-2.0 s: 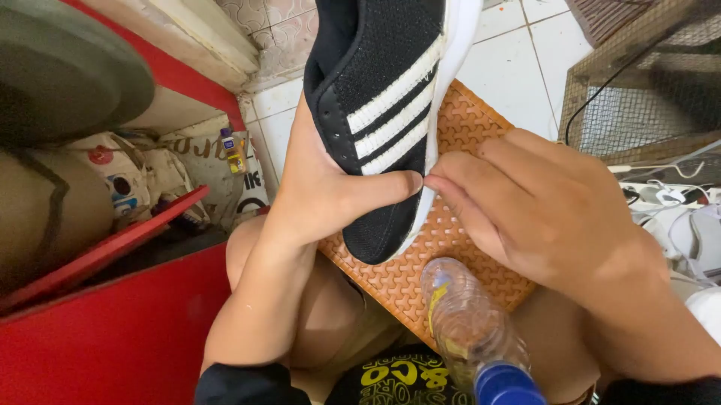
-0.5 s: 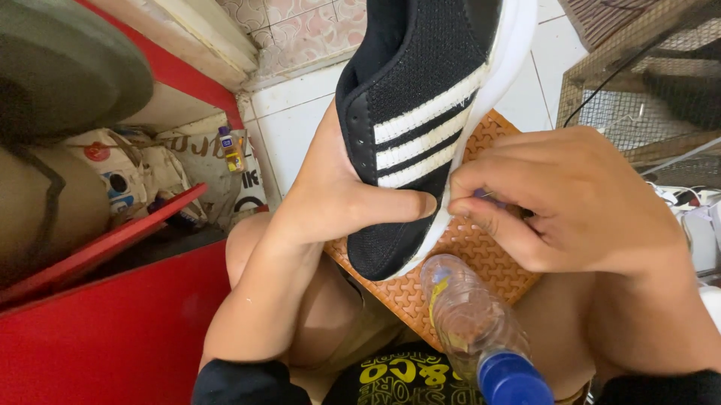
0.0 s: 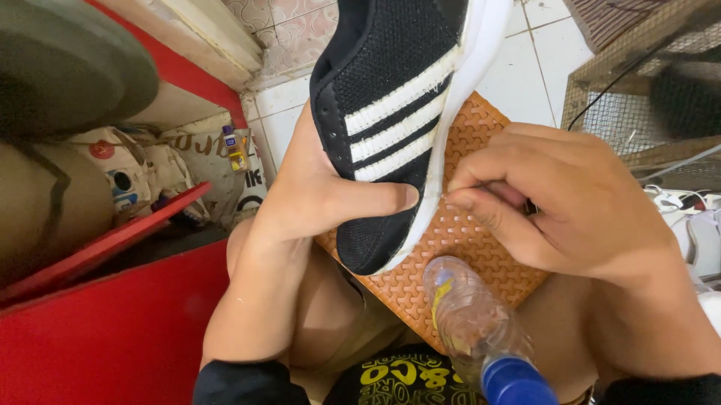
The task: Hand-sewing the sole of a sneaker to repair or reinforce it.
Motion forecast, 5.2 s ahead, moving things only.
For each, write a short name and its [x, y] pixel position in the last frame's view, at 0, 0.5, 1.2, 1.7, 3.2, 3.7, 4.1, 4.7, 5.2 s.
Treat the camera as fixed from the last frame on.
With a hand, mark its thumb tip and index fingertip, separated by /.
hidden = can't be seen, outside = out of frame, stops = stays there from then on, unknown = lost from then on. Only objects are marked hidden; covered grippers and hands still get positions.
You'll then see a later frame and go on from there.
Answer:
black sneaker with white stripes: [397, 113] [399, 110] [390, 97] [389, 97] [412, 111] [408, 111] [410, 112] stops
thin double-ended metal hook tool: [642, 180] [648, 156] [656, 119] [682, 106] [601, 151] [600, 143] [600, 140] [613, 152] [611, 146]
left hand: [414, 189]/[404, 81] [417, 187]/[406, 83] [413, 178]/[396, 70] [411, 174]/[393, 63] [421, 199]/[425, 95] [419, 199]/[422, 106] [420, 200]/[423, 99] [427, 190]/[409, 68] [425, 190]/[408, 68]
right hand: [455, 195]/[455, 201] [450, 190]/[445, 186] [455, 163]/[467, 168] [442, 160]/[499, 158] [456, 192]/[450, 180] [458, 189]/[446, 176] [458, 192]/[445, 179] [433, 193]/[448, 179] [451, 185]/[463, 180]

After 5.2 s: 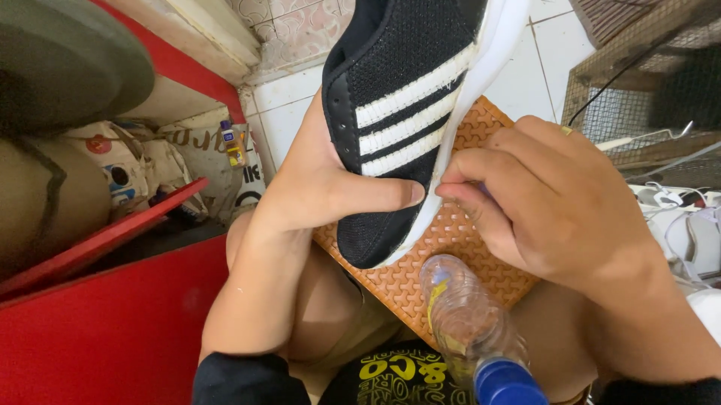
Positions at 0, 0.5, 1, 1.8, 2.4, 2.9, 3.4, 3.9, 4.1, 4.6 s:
black sneaker with white stripes: [411, 108] [406, 108] [407, 104] [405, 100] [402, 101] [404, 102] [410, 103] [413, 105] [389, 100] [385, 95]
left hand: [422, 187]/[405, 63] [421, 187]/[405, 66] [422, 181]/[408, 76] [427, 175]/[403, 62] [420, 173]/[393, 52] [423, 172]/[393, 52] [426, 173]/[387, 48] [419, 175]/[383, 40] [414, 169]/[373, 48] [409, 175]/[387, 59]
right hand: [448, 183]/[460, 178] [440, 183]/[447, 172] [427, 190]/[451, 169] [443, 176]/[459, 168] [454, 173]/[447, 166] [440, 179]/[451, 169] [441, 174]/[460, 169] [454, 172]/[461, 179] [457, 171]/[466, 176] [442, 198]/[454, 160]

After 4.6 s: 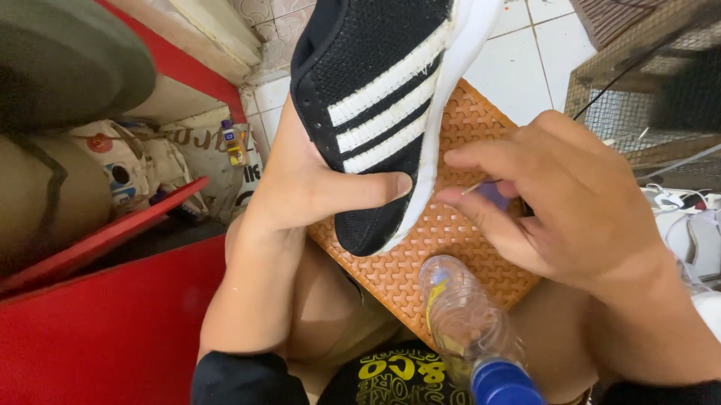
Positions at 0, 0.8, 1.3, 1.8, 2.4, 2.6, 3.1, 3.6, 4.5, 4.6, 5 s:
black sneaker with white stripes: [385, 94] [391, 106] [395, 109] [400, 110] stops
thin double-ended metal hook tool: [608, 143] [614, 146] [609, 151] [615, 150] [621, 147] [618, 151] [624, 159] [619, 152] [635, 146] stops
left hand: [409, 175]/[388, 59] [407, 193]/[400, 79] [410, 196]/[404, 88] [412, 197]/[409, 82] [412, 201]/[412, 111] [412, 201]/[411, 93] [409, 200]/[402, 80] [409, 200]/[403, 77] [404, 209]/[407, 83] stops
right hand: [442, 199]/[455, 161] [456, 192]/[441, 178] [455, 195]/[442, 178] [456, 191]/[445, 178] [468, 189]/[450, 181] [473, 190]/[448, 183] [480, 182]/[455, 185] [478, 185]/[451, 184] [498, 201]/[449, 200] [494, 201]/[449, 201] [492, 200]/[448, 201]

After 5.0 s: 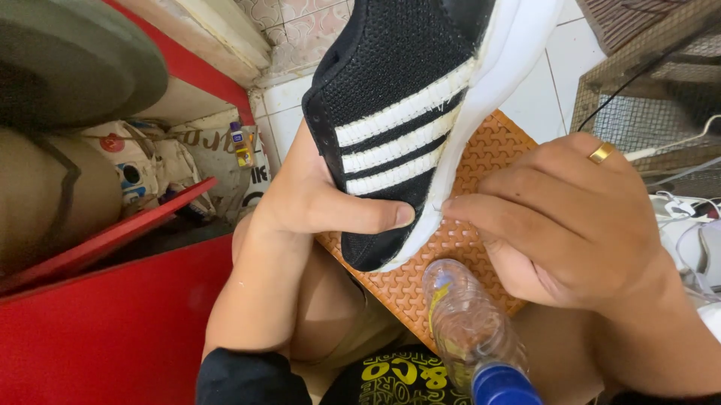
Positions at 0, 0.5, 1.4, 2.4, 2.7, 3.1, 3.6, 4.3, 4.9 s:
black sneaker with white stripes: [407, 118] [413, 120] [410, 118] [402, 108] [401, 106] [398, 105] [399, 101] [400, 109] [402, 108]
thin double-ended metal hook tool: [638, 154] [641, 153] [642, 156] [646, 165] [645, 168] [644, 172] [653, 175] [640, 154] [636, 159]
left hand: [408, 210]/[411, 86] [414, 209]/[419, 96] [413, 206]/[419, 83] [419, 192]/[411, 78] [423, 190]/[415, 77] [421, 186]/[416, 73] [415, 187]/[401, 74] [416, 193]/[404, 69] [418, 195]/[411, 80]
right hand: [495, 204]/[451, 204] [486, 207]/[455, 201] [496, 199]/[454, 200] [501, 189]/[457, 187] [493, 184]/[458, 187] [502, 179]/[456, 181] [504, 176]/[459, 177] [480, 188]/[453, 197] [481, 187]/[452, 192]

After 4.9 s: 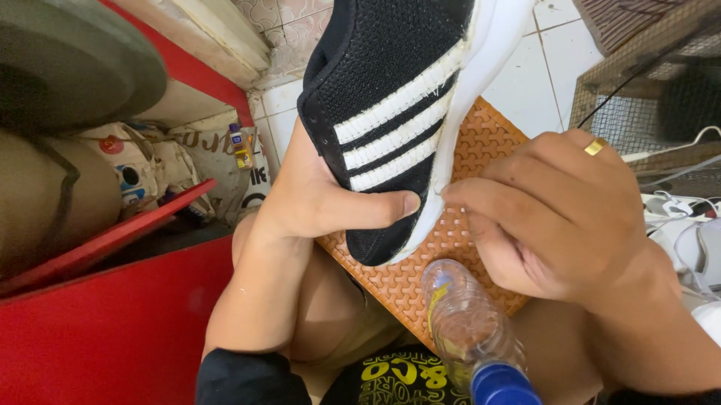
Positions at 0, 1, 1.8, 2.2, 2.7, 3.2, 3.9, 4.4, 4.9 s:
black sneaker with white stripes: [400, 108] [390, 100] [410, 89] [395, 83] [383, 84] [383, 83] [385, 85] [391, 86] [395, 84]
thin double-ended metal hook tool: [633, 158] [646, 170] [475, 179] [468, 165] [457, 174] [458, 172] [449, 193] [458, 177] [461, 178]
left hand: [417, 195]/[409, 81] [405, 199]/[405, 111] [409, 163]/[431, 96] [434, 190]/[420, 82] [428, 188]/[406, 73] [426, 187]/[402, 72] [429, 191]/[410, 75] [431, 193]/[414, 75] [435, 191]/[417, 75]
right hand: [479, 187]/[451, 191] [486, 167]/[478, 164] [498, 173]/[486, 170] [500, 158]/[492, 155] [485, 167]/[477, 167] [487, 164]/[479, 164] [478, 190]/[461, 188] [488, 171]/[474, 170] [491, 169]/[481, 169]

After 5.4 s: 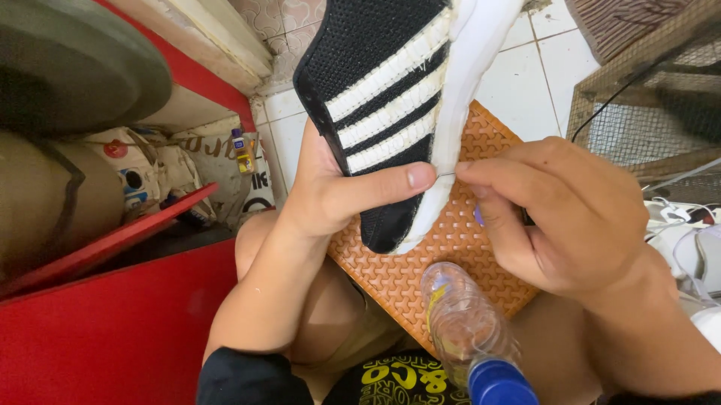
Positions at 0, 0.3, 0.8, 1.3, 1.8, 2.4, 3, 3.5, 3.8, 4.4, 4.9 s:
black sneaker with white stripes: [395, 90] [399, 90] [401, 91] [403, 91] [410, 93] [409, 94] [411, 98] [407, 94] [407, 95] [404, 94] [364, 80]
thin double-ended metal hook tool: [448, 174] [448, 174] [449, 174] [451, 175] [453, 180] [454, 177] [454, 180] [451, 180] [451, 181] [449, 181] [437, 203]
left hand: [429, 174]/[418, 81] [430, 165]/[422, 83] [431, 167]/[422, 88] [434, 166]/[426, 92] [441, 168]/[430, 95] [438, 169]/[431, 94] [441, 171]/[429, 100] [437, 165]/[429, 94] [438, 168]/[429, 88] [437, 164]/[427, 90] [379, 99]/[382, 55]
right hand: [484, 175]/[465, 168] [481, 172]/[466, 167] [482, 172]/[466, 167] [484, 169]/[467, 170] [487, 173]/[469, 176] [488, 170]/[468, 172] [487, 173]/[469, 178] [480, 175]/[464, 176] [484, 174]/[466, 177] [482, 176]/[464, 177] [468, 192]/[451, 199]

